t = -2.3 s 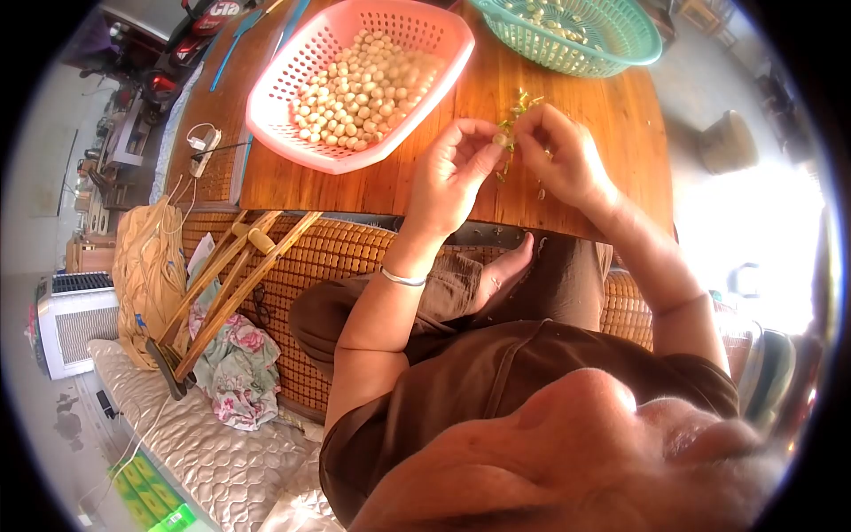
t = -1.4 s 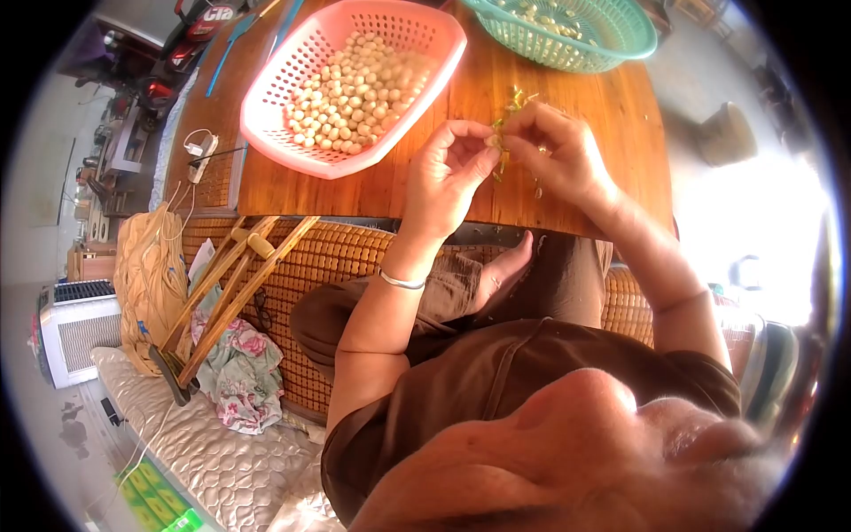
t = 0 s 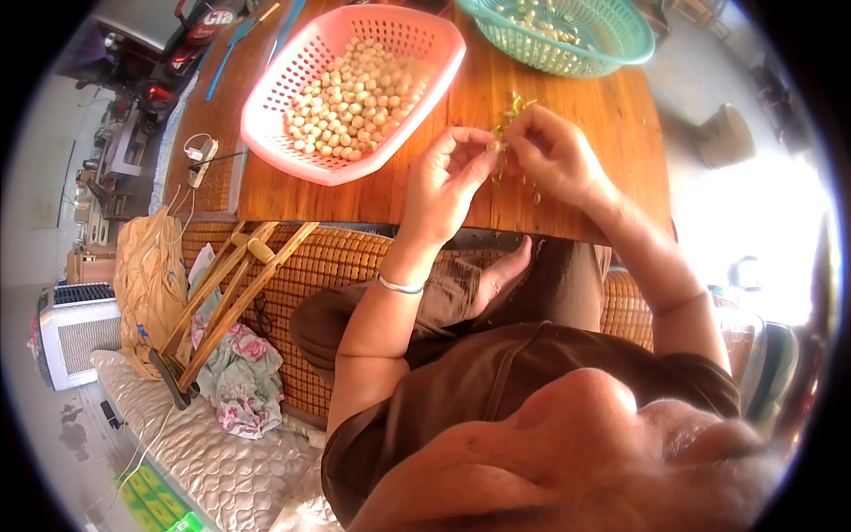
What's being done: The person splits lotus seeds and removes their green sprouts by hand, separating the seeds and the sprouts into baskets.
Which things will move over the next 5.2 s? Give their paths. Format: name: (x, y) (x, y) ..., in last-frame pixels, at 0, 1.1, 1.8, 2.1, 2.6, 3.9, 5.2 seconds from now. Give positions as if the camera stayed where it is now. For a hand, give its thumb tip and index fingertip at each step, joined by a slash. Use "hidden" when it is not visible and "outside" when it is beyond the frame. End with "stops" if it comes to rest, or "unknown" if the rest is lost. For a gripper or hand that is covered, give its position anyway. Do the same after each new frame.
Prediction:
left hand: (494, 152)/(491, 142) (477, 144)/(479, 123) (477, 146)/(479, 130) (478, 145)/(482, 125) (488, 146)/(483, 136) (491, 147)/(487, 143) (500, 155)/(497, 148)
right hand: (514, 140)/(515, 140) (518, 128)/(517, 122) (526, 127)/(521, 123) (524, 129)/(522, 124) (511, 146)/(512, 137) (509, 148)/(509, 136) (510, 152)/(510, 143)

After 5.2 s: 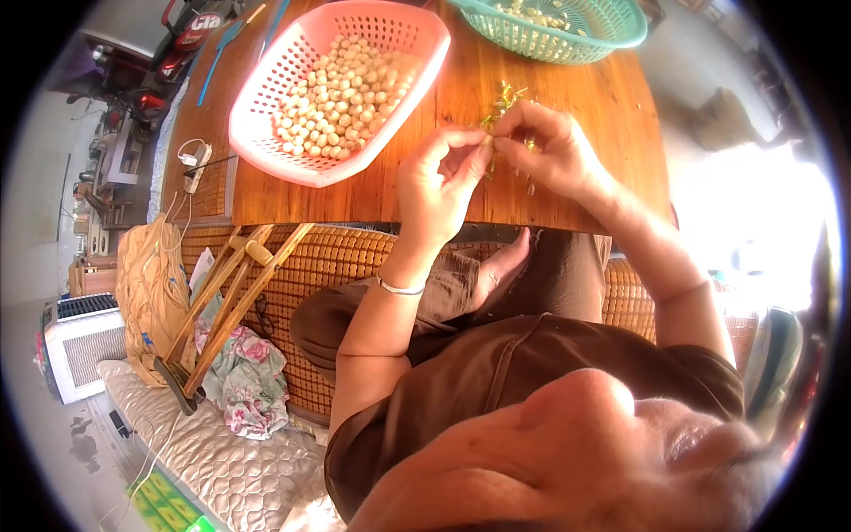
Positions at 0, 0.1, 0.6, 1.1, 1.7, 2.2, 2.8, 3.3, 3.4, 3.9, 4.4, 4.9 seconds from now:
pale lotus seed: (488, 138) (487, 139) (485, 140) (488, 145) (478, 133) (481, 129) (483, 134) (487, 134) (484, 135) (473, 131) (500, 31) hidden
left hand: (489, 147)/(486, 140) (488, 148)/(484, 139) (484, 149)/(482, 142) (485, 155)/(481, 151) (457, 135)/(466, 126) (466, 133)/(467, 130) (473, 140)/(473, 130) (484, 142)/(482, 134) (480, 139)/(481, 129) (460, 126)/(464, 124) (472, 31)/(493, 31) outside
right hand: (500, 143)/(500, 134) (502, 145)/(498, 132) (501, 145)/(495, 132) (501, 149)/(493, 141) (509, 122)/(493, 121) (496, 142)/(501, 131) (495, 141)/(500, 124) (505, 137)/(504, 129) (508, 136)/(504, 130) (520, 102)/(517, 91) (529, 94)/(518, 87) (522, 110)/(520, 97)

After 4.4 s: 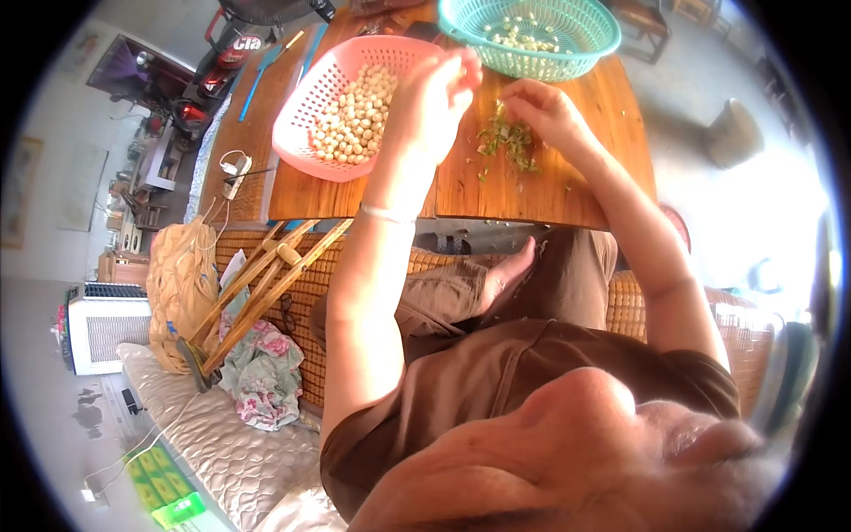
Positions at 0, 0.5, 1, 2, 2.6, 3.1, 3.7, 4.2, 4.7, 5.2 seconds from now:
left hand: (452, 58)/(469, 56) outside (360, 121)/(357, 112) (489, 126)/(484, 111) (484, 131)/(477, 122) (486, 133)/(475, 130) (484, 134)/(476, 128) stops
right hand: (511, 107)/(504, 102) (507, 120)/(506, 111) (508, 108)/(503, 100) (499, 117)/(495, 113) (495, 121)/(491, 122) (497, 123)/(489, 123) (496, 127)/(496, 121) (498, 123)/(497, 122) (490, 131)/(491, 121) (496, 131)/(498, 126)

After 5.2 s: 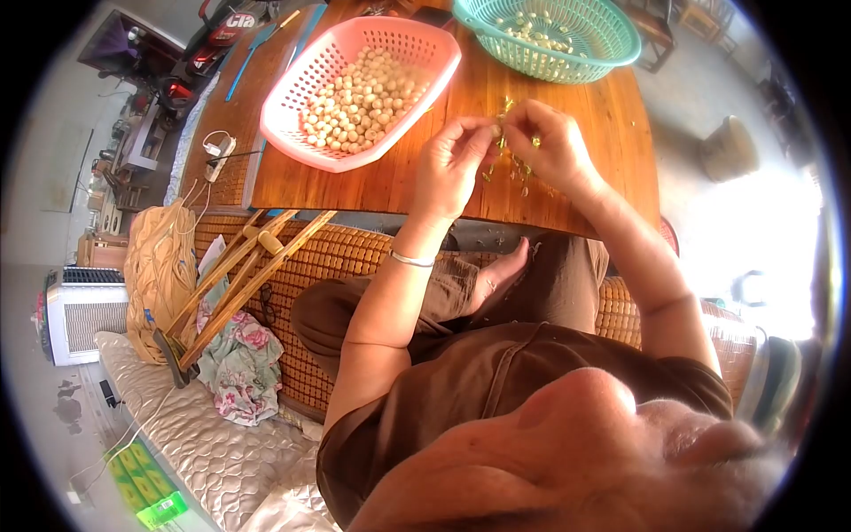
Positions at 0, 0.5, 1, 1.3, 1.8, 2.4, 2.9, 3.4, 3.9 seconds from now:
left hand: (492, 133)/(495, 123) (491, 135)/(491, 125) (479, 131)/(484, 116) (486, 134)/(483, 115) (493, 136)/(488, 124) (496, 138)/(490, 134) (491, 143)/(489, 137) (491, 141)/(491, 138) (494, 145)/(491, 144)
right hand: (509, 131)/(512, 125) (511, 129)/(514, 127) (517, 119)/(515, 114) (513, 120)/(513, 116) (511, 123)/(511, 113) (502, 131)/(500, 124) (502, 133)/(501, 128) (504, 134)/(501, 132) (504, 139)/(504, 140)

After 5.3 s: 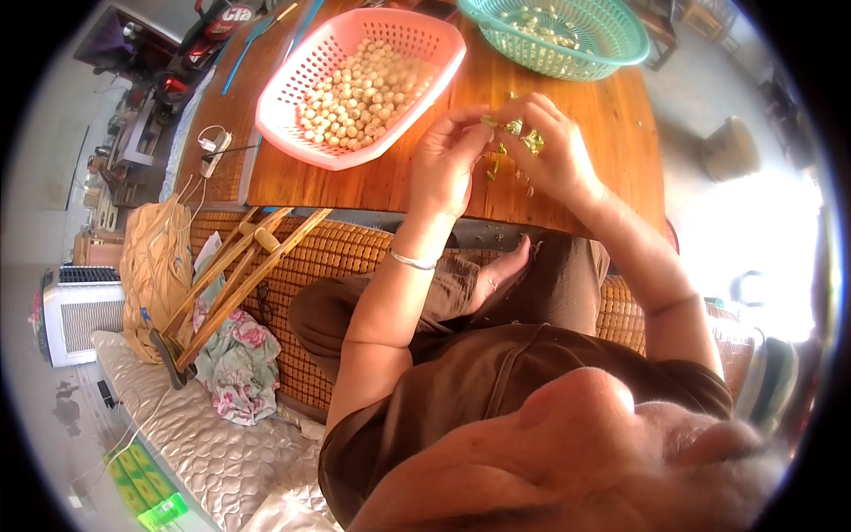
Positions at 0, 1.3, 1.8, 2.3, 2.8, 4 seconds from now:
pale lotus seed: (491, 121) (486, 118) (492, 79) hidden hidden hidden
left hand: (482, 124)/(484, 111) (485, 125)/(482, 111) (492, 86)/(488, 74) outside (330, 83)/(334, 78) (503, 138)/(497, 131)
right hand: (507, 134)/(503, 117) (524, 111)/(528, 102) (532, 106)/(528, 98) (535, 95)/(533, 92) (534, 100)/(529, 96) (511, 128)/(509, 119)

